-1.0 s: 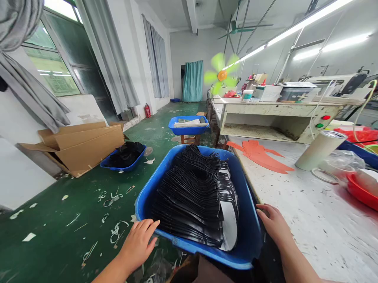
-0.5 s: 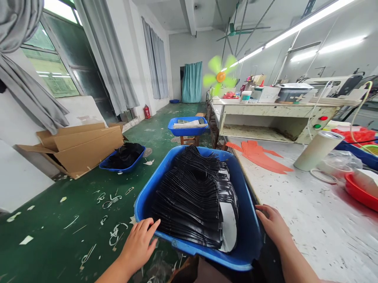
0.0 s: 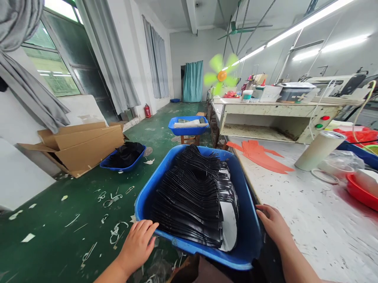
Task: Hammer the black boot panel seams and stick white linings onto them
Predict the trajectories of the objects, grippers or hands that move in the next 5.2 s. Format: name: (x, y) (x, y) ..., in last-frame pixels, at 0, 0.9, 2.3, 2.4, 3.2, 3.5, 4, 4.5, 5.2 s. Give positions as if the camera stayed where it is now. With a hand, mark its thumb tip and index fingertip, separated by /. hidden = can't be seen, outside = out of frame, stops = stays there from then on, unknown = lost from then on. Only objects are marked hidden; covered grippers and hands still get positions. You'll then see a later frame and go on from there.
left hand: (150, 235)/(158, 225) (151, 238)/(158, 227) (165, 214)/(164, 201) (166, 212)/(165, 199) (171, 208)/(170, 192) (173, 212)/(171, 197) (174, 208)/(171, 193) (175, 201)/(172, 189) (178, 199)/(174, 189)

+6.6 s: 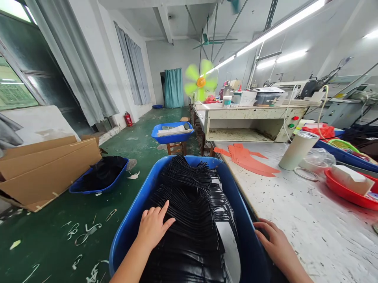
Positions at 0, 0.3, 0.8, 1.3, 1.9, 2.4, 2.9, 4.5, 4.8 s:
left hand: (173, 216)/(169, 202) (176, 216)/(169, 211) (178, 210)/(173, 196) (178, 214)/(172, 204) (180, 207)/(175, 196) (184, 205)/(177, 199) (184, 207)/(178, 198) (186, 194)/(184, 188) (188, 191)/(186, 178)

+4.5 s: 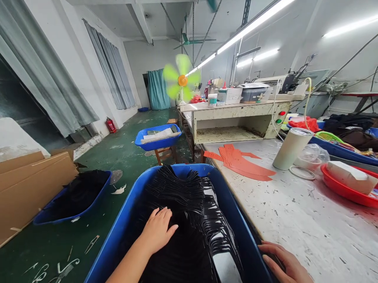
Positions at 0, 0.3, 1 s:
left hand: (175, 222)/(173, 212) (178, 216)/(174, 198) (178, 218)/(175, 208)

